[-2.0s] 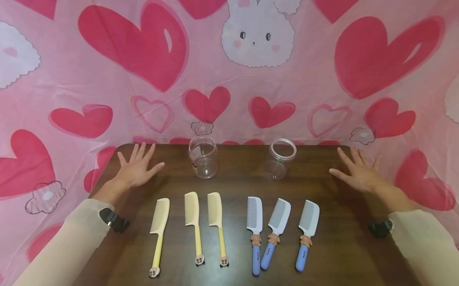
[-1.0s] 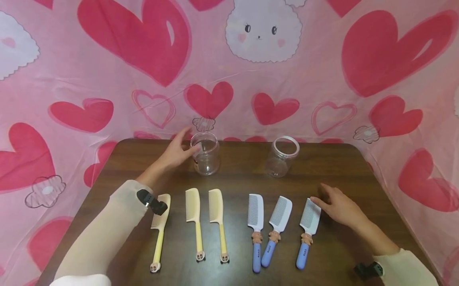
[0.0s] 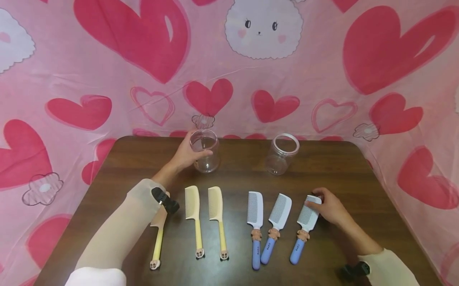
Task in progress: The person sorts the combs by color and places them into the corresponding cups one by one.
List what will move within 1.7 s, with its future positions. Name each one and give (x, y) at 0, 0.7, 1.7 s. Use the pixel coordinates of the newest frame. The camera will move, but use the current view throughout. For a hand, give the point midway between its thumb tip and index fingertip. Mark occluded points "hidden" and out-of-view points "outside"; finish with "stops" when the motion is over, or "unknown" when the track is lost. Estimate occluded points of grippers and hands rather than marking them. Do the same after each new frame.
right hand: (311, 200) (318, 191) unknown

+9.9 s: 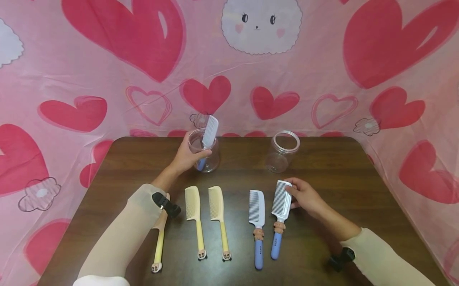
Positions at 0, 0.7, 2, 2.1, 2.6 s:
light blue comb with purple handle: (280, 219) (290, 196) (246, 142) (242, 140) (225, 124)
right hand: (284, 187) (293, 159) (245, 105) (240, 103) (223, 85)

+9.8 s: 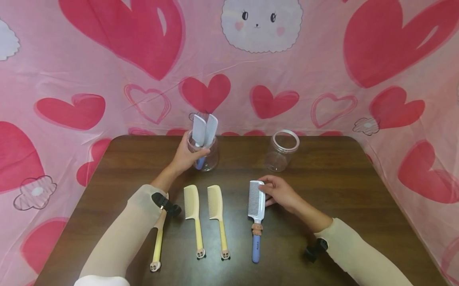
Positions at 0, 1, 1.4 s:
light blue comb with purple handle: (257, 221) (259, 166) (248, 140)
right hand: (258, 186) (270, 134) (262, 108)

